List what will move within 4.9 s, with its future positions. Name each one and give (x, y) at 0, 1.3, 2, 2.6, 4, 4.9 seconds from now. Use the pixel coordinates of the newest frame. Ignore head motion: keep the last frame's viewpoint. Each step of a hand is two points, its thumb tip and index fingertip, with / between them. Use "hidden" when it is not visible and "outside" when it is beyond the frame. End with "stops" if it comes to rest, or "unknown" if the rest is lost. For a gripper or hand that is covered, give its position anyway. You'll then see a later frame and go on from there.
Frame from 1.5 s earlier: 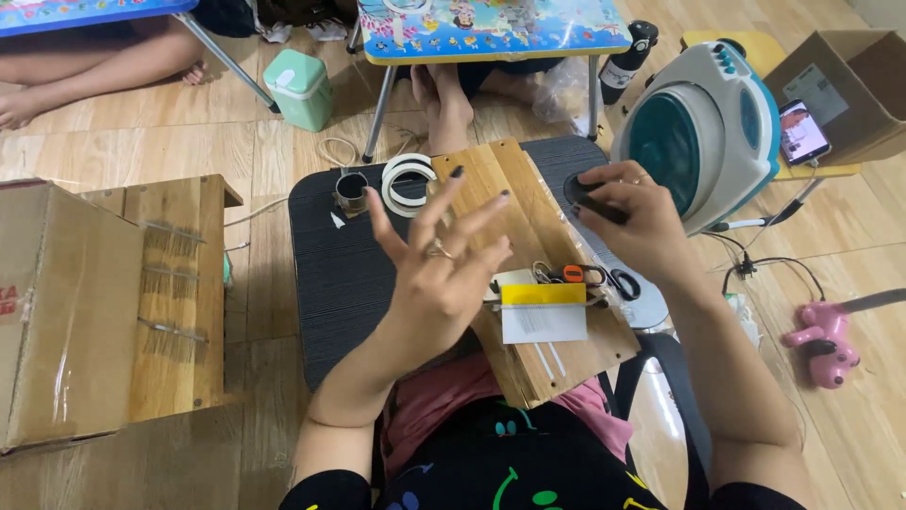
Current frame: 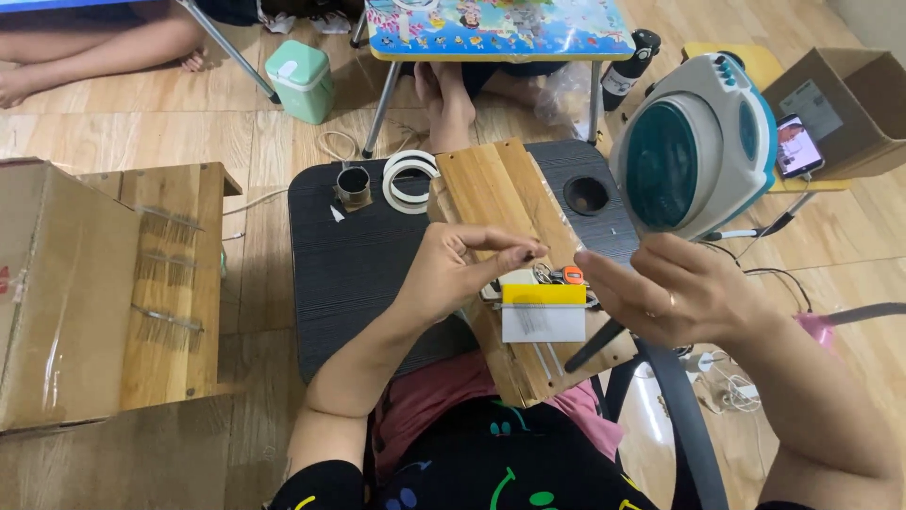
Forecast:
long black tweezers: (612, 330) (608, 354) (609, 355) (650, 317) (588, 402) (650, 395)
left hand: (534, 257)/(540, 251) (530, 293)/(547, 289) (540, 316)/(553, 315) (563, 335)/(574, 328) (553, 307)/(577, 310) (558, 318)/(573, 312)
right hand: (596, 268)/(583, 283) (583, 313)/(583, 306) (594, 303)/(583, 297) (581, 326)/(575, 308) (578, 333)/(571, 339) (599, 319)/(610, 312)

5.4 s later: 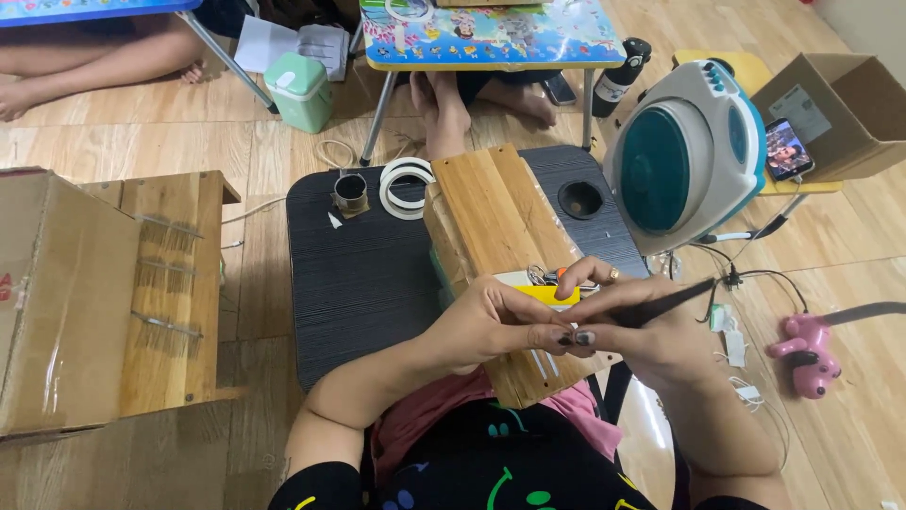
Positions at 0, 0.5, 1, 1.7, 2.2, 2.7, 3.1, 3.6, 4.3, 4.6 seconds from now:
long black tweezers: (648, 309) (650, 293) (649, 297) (660, 303) (658, 300) (661, 298) (651, 293) (643, 296) (649, 293) (741, 399)
left hand: (565, 340)/(573, 325) (575, 342)/(582, 332) (573, 344)/(580, 331) (558, 333)/(566, 320) (564, 333)/(568, 318) (559, 316)/(571, 325) (564, 332)/(574, 323) (567, 346)/(573, 330) (567, 336)/(570, 323) (542, 305)/(554, 293)
right hand: (573, 339)/(565, 318) (590, 320)/(566, 311) (576, 321)/(566, 319) (575, 335)/(562, 312) (573, 327)/(565, 315) (583, 321)/(572, 315) (577, 323)/(568, 317) (570, 332)/(561, 324) (596, 313)/(560, 290) (798, 397)/(656, 357)

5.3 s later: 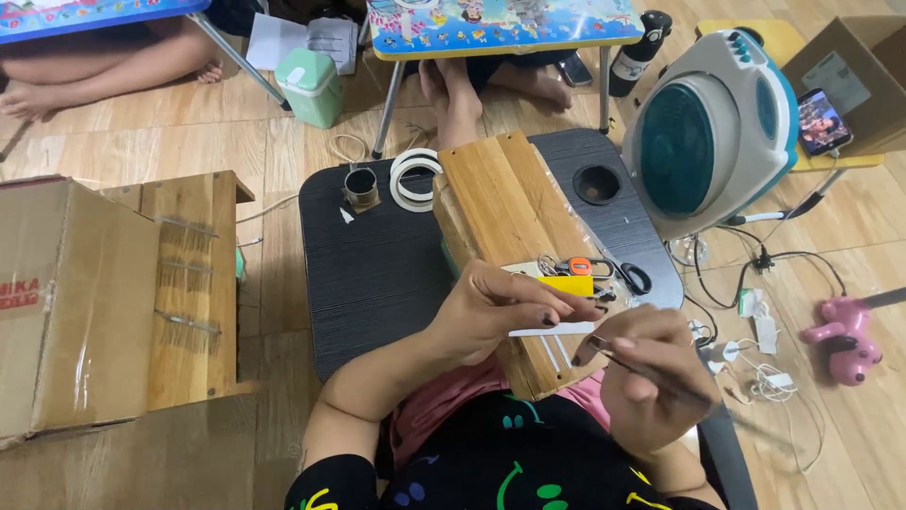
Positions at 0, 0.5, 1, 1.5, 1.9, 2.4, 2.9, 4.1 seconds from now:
long black tweezers: (654, 375) (637, 423) (621, 403) (628, 396) (617, 373) (601, 371) (598, 372) (729, 402)
left hand: (555, 320)/(567, 313) (554, 325)/(564, 319) (556, 288)/(569, 280) (568, 286)/(574, 276) (564, 282)/(572, 269) (560, 277)/(566, 269) (569, 278)/(574, 270) (556, 289)/(572, 277)
right hand: (633, 379)/(618, 342) (573, 380)/(603, 360) (561, 339)/(596, 334) (573, 327)/(595, 322) (565, 343)/(599, 331) (578, 293)/(583, 291) (576, 293)/(579, 299) (793, 459)/(696, 328)

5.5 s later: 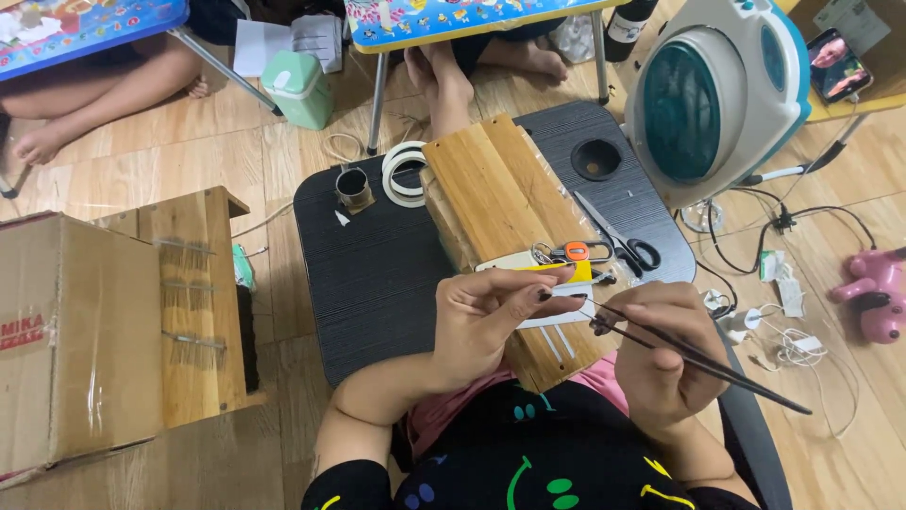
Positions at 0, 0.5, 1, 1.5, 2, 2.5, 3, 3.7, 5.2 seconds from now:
long black tweezers: (697, 357) (681, 374) (688, 365) (691, 362) stops
left hand: (538, 296)/(551, 288) (539, 300)/(553, 291) (542, 308)/(556, 297) stops
right hand: (671, 355)/(633, 309) (603, 349)/(613, 324) (622, 339)/(618, 325) (624, 329)/(618, 321) (622, 327)/(618, 322) (624, 326)/(619, 321) (620, 327)/(618, 322) (621, 323)/(618, 321) (624, 332)/(620, 326)

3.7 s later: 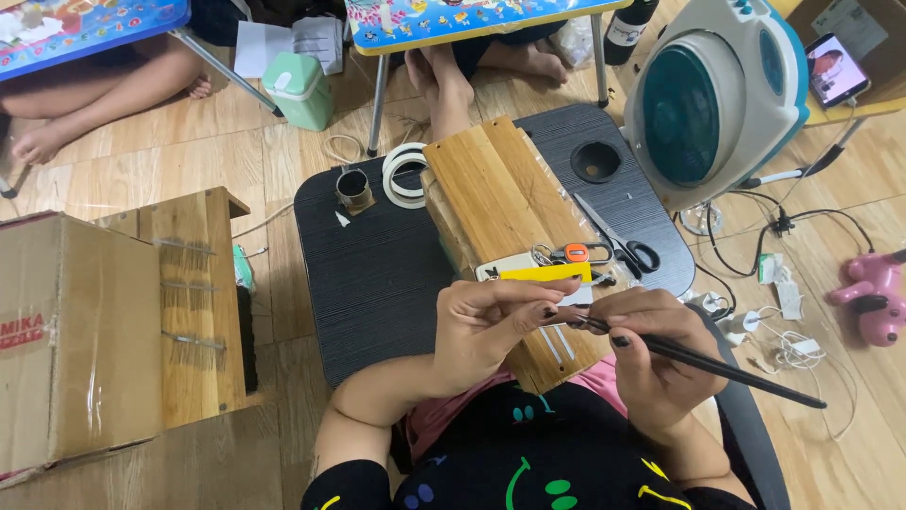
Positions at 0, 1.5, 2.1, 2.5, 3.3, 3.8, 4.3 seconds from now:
long black tweezers: (695, 360) (698, 366) (694, 364) (695, 362) (745, 386) (692, 352) (744, 353)
left hand: (543, 313)/(560, 302) (545, 315)/(559, 301) (545, 312)/(558, 302) (542, 313)/(556, 299) (467, 290)/(481, 281) (519, 352)/(532, 346) (514, 348)/(527, 345)
right hand: (623, 324)/(619, 321) (625, 332)/(621, 327) (623, 328)/(621, 323) (625, 330)/(620, 321) (698, 354)/(709, 321) (658, 329)/(667, 307) (728, 322)/(735, 311)

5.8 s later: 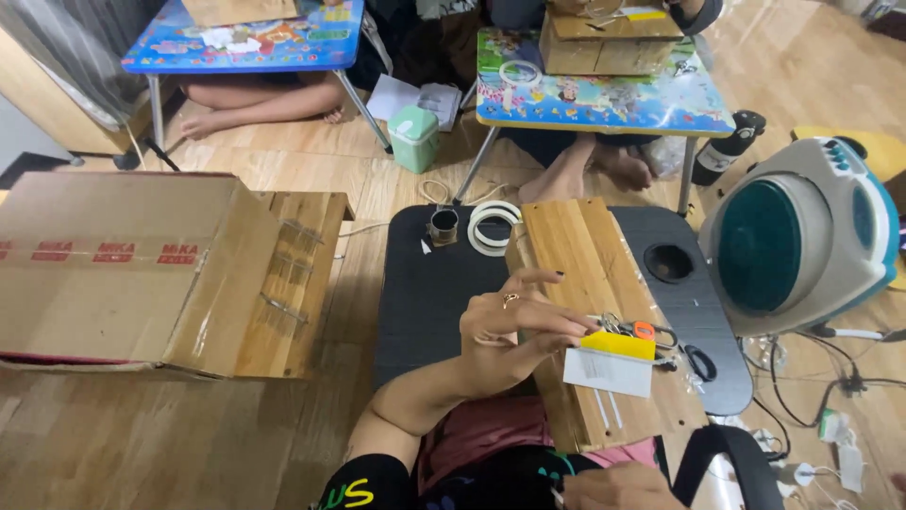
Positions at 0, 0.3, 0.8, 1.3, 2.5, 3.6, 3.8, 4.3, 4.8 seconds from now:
long black tweezers: hidden hidden (650, 440) (676, 425) (859, 417) hidden hidden (855, 367) (823, 376)
left hand: (571, 340)/(575, 332) (581, 318)/(582, 315) (564, 311)/(574, 303) (577, 328)/(584, 324) (556, 317)/(564, 310) (554, 275)/(567, 270) (549, 272)/(563, 267) (562, 285)/(574, 280) (563, 280)/(575, 273)
right hand: (577, 509)/(554, 490) (588, 429)/(596, 418) (616, 405)/(625, 393) (626, 386)/(646, 379) (847, 355)/(864, 362) (882, 397)/(861, 352) (883, 366)/(864, 357) (884, 392)/(859, 361) (791, 336)/(802, 327)

